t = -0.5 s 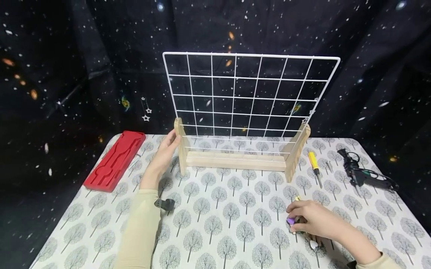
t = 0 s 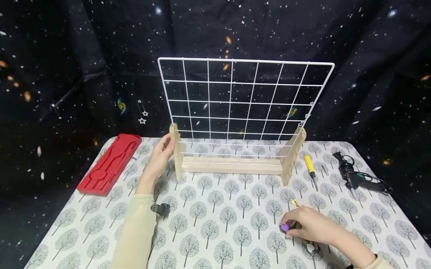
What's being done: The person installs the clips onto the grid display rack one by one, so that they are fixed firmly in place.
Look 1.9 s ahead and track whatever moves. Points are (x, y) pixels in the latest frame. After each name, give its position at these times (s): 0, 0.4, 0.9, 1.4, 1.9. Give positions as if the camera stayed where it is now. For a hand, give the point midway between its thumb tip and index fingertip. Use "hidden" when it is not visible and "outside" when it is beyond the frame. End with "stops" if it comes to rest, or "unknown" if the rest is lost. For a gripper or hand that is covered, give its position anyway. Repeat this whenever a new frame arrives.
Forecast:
purple heart wooden clip: (286, 229) (287, 229) (263, 200) (208, 119) (163, 45)
right hand: (279, 229) (279, 227) (257, 198) (202, 120) (161, 52)

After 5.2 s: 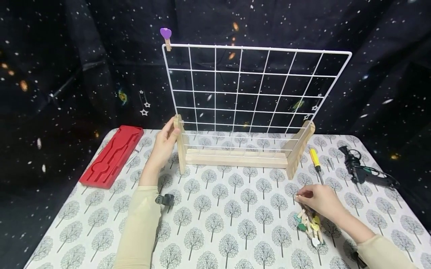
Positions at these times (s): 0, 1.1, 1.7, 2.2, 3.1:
yellow heart wooden clip: (296, 198) (295, 198) (301, 197) (268, 148) (178, 27)
right hand: (292, 195) (292, 198) (296, 192) (265, 144) (179, 26)

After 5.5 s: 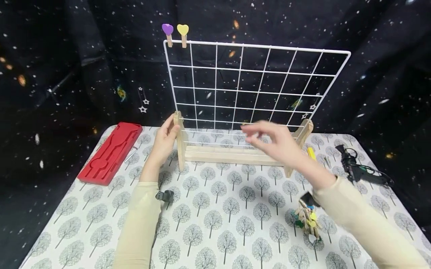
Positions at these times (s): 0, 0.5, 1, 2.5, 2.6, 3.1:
teal heart wooden clip: hidden hidden (294, 213) (235, 128) (225, 100) (196, 32)
right hand: (242, 135) (280, 205) (288, 212) (233, 129) (221, 103) (195, 34)

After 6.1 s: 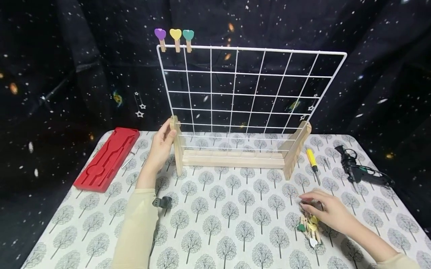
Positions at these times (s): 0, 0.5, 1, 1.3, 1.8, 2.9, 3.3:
blue heart wooden clip: hidden (309, 208) (309, 204) (307, 204) (308, 204) (240, 107) (211, 37)
right hand: (296, 200) (304, 206) (302, 202) (301, 204) (303, 202) (240, 107) (207, 38)

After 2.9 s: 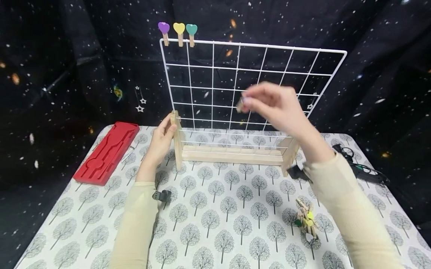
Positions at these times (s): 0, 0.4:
blue heart wooden clip: (242, 103) (214, 32)
right hand: (241, 103) (211, 33)

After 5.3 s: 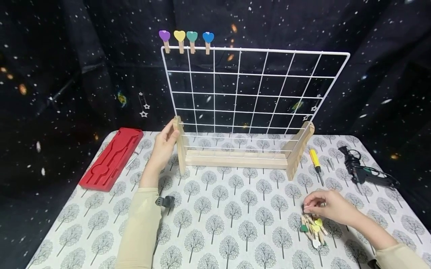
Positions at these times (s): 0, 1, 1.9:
pink heart wooden clip: (306, 208) (252, 92) (216, 43)
right hand: (300, 206) (250, 91) (215, 39)

